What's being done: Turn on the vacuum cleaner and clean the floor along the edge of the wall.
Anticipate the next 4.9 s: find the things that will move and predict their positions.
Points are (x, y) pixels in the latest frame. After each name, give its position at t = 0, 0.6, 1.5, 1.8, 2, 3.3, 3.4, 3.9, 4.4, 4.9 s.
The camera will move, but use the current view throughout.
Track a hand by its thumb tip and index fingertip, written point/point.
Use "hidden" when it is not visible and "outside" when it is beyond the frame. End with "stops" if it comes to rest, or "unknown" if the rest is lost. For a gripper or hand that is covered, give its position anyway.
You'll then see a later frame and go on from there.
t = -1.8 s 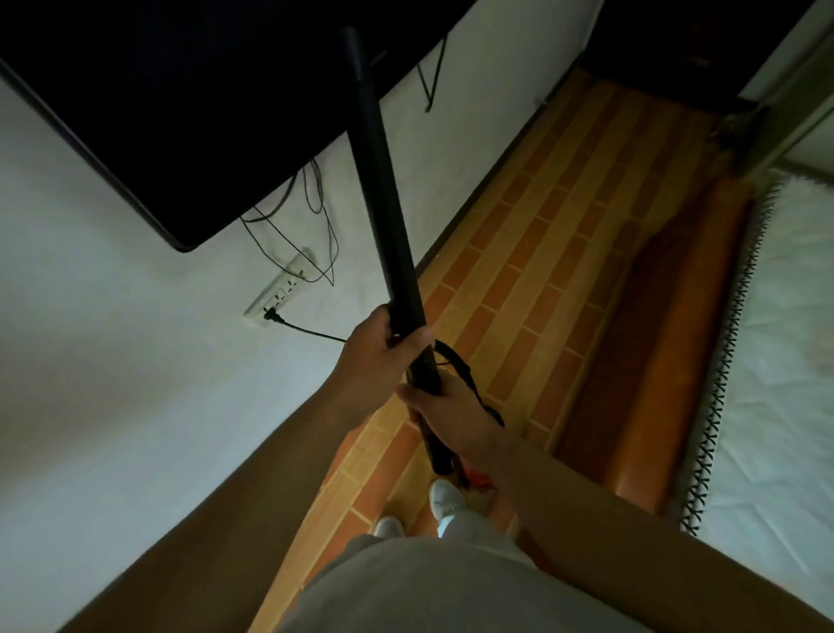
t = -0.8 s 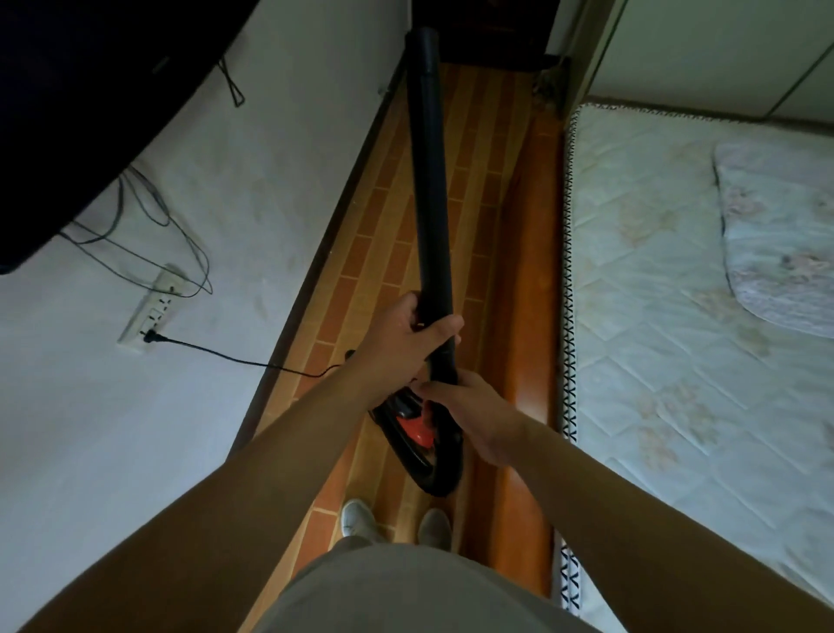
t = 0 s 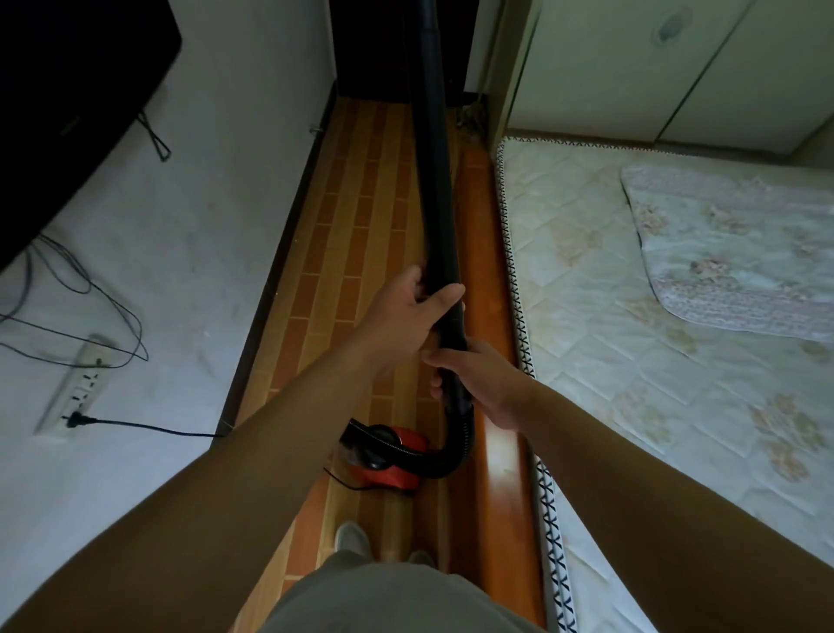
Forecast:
black vacuum cleaner wand with hose: (440, 241) (303, 162) (338, 102) (349, 95) (364, 94) (314, 139) (311, 151) (307, 217) (320, 257) (317, 270)
left hand: (455, 287)/(454, 275) (314, 191)/(317, 184) (346, 120)/(341, 121) (353, 111)/(347, 110) (354, 109)/(351, 108) (320, 160)/(316, 164) (319, 171)/(313, 175) (326, 235)/(317, 241) (345, 268)/(339, 273) (337, 275)/(337, 279)
right hand: (420, 358)/(421, 355) (306, 268)/(307, 265) (338, 168)/(342, 174) (346, 145)/(343, 152) (347, 131)/(342, 139) (312, 150)/(313, 163) (310, 162)/(311, 172) (306, 228)/(310, 237) (317, 263)/(321, 268) (320, 277)/(325, 283)

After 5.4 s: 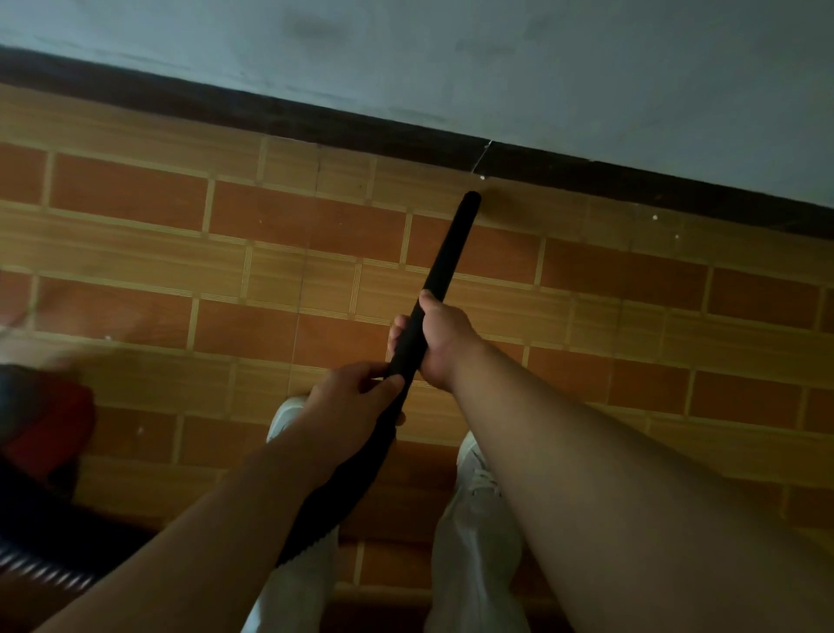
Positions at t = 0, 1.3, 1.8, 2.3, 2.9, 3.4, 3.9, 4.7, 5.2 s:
black vacuum cleaner wand with hose: (434, 291) (249, 253) (215, 245) (149, 244) (155, 238) (196, 240) (274, 255) (435, 279) (537, 293)
left hand: (396, 375)/(401, 369) (237, 354)/(247, 344) (206, 344)/(216, 334) (156, 342)/(172, 333) (148, 340)/(165, 329) (186, 345)/(196, 337) (259, 362)/(270, 350) (401, 353)/(394, 340) (504, 362)/(502, 358)
right hand: (419, 296)/(410, 313) (246, 267)/(252, 274) (219, 259)/(226, 263) (157, 257)/(174, 263) (166, 252)/(179, 257) (198, 253)/(218, 257) (269, 268)/(278, 275) (418, 285)/(415, 292) (511, 299)/(515, 296)

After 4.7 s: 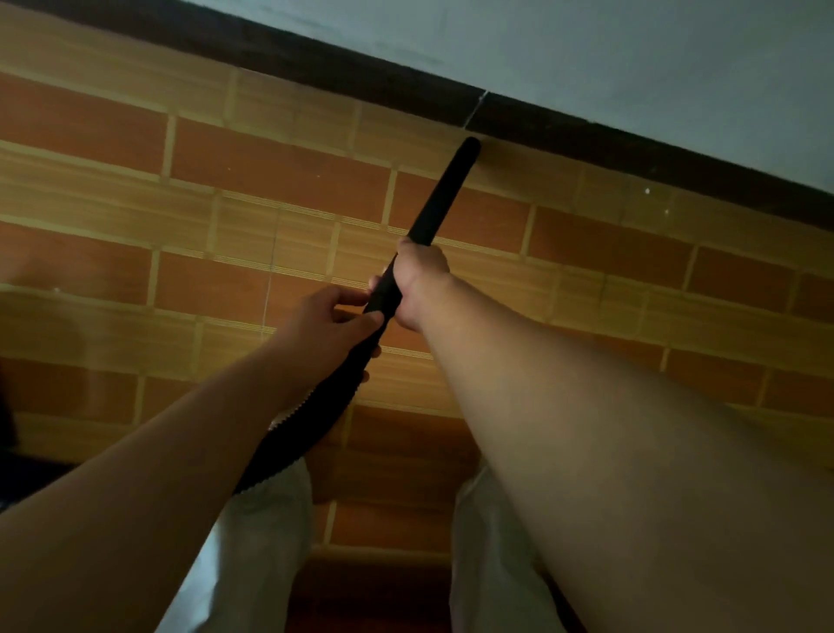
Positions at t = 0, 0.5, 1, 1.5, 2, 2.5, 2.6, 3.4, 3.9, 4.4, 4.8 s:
black vacuum cleaner wand with hose: (418, 239) (524, 260) (543, 249) (583, 266) (587, 280) (633, 287) (644, 279) (662, 275) (673, 307) (693, 291) (699, 269)
left hand: (378, 317)/(371, 302) (486, 331)/(484, 326) (511, 325)/(507, 321) (563, 330)/(553, 329) (566, 347)/(556, 348) (605, 350)/(598, 354) (615, 342)/(607, 347) (640, 344)/(635, 348) (643, 379)/(639, 377) (672, 352)/(663, 345) (672, 327)/(663, 320)
right hand: (400, 246)/(396, 253) (497, 266)/(501, 263) (514, 256)/(540, 244) (552, 274)/(573, 262) (551, 283)/(570, 270) (605, 291)/(604, 282) (620, 283)/(620, 273) (639, 280)/(637, 270) (648, 315)/(653, 303) (671, 297)/(674, 287) (678, 273)/(683, 267)

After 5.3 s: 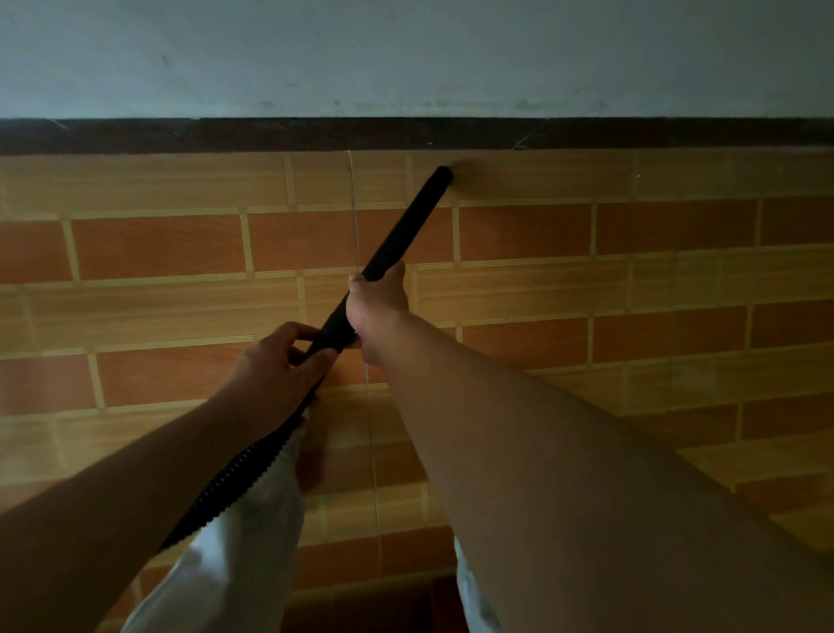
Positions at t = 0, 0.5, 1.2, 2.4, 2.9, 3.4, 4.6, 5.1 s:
black vacuum cleaner wand with hose: (377, 268) (461, 273) (508, 272) (521, 267) (552, 252) (608, 240) (697, 233) (708, 249)
left hand: (331, 351)/(330, 338) (421, 344)/(415, 339) (474, 339)/(466, 326) (490, 333)/(476, 323) (522, 310)/(510, 290) (583, 291)/(566, 279) (694, 283)/(668, 269) (698, 301)/(686, 288)
right hand: (356, 283)/(395, 264) (434, 287)/(476, 269) (469, 277)/(469, 286) (496, 275)/(494, 282) (523, 261)/(519, 268) (579, 249)/(571, 254) (661, 241)/(653, 247) (677, 257)/(666, 264)

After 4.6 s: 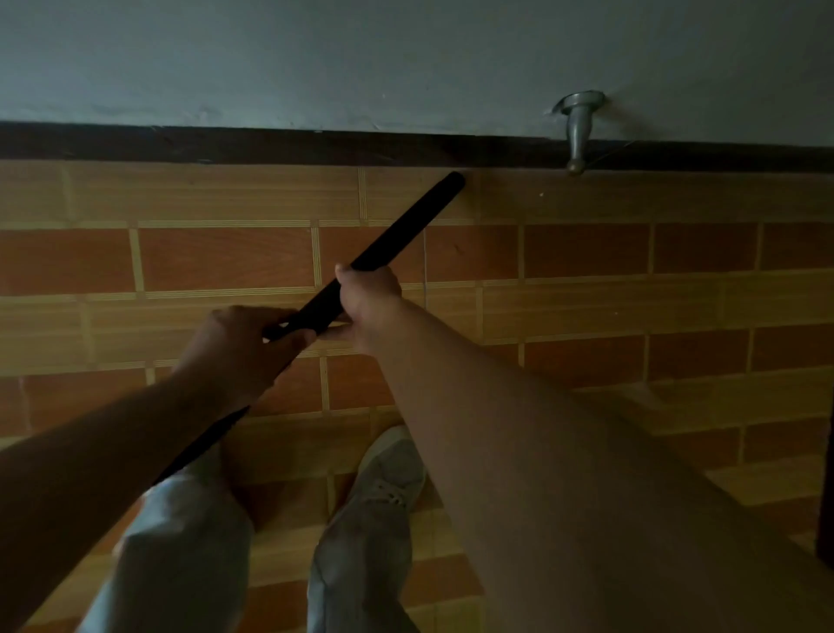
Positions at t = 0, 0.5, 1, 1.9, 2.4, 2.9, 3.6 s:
black vacuum cleaner wand with hose: (365, 264) (379, 284) (412, 265) (485, 278) (503, 293) (541, 266) (572, 308)
left hand: (309, 327)/(306, 308) (321, 349)/(328, 332) (361, 321)/(360, 310) (448, 336)/(441, 318) (469, 355)/(463, 336) (513, 324)/(504, 309) (528, 362)/(527, 349)
right hand: (335, 272)/(349, 278) (351, 292)/(365, 298) (384, 272)/(394, 276) (456, 282)/(463, 288) (474, 300)/(482, 301) (514, 271)/(518, 276) (541, 310)/(545, 316)

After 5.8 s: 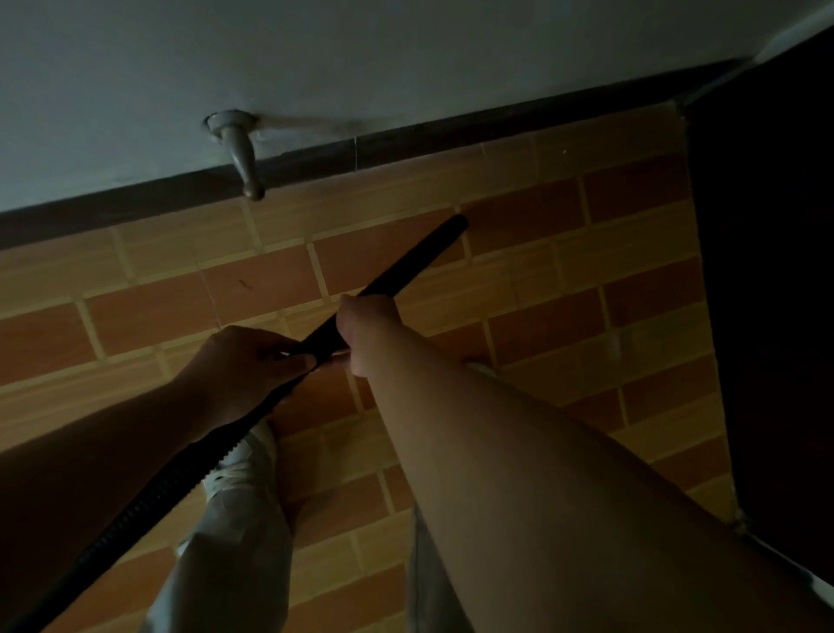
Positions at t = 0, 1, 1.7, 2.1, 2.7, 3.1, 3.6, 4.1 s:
black vacuum cleaner wand with hose: (378, 291) (443, 240) (482, 262) (515, 240) (577, 228) (613, 200) (620, 199) (562, 244)
left hand: (310, 357)/(312, 353) (407, 301)/(395, 286) (447, 345)/(449, 288) (483, 317)/(486, 264) (541, 292)/(547, 250) (573, 266)/(582, 221) (585, 280)/(594, 231) (590, 351)/(564, 283)
right hand: (339, 309)/(358, 314) (412, 255)/(415, 266) (452, 278)/(456, 283) (482, 256)/(488, 261) (543, 241)/(543, 249) (578, 211)/(572, 221) (584, 216)/(591, 210) (542, 259)/(552, 234)

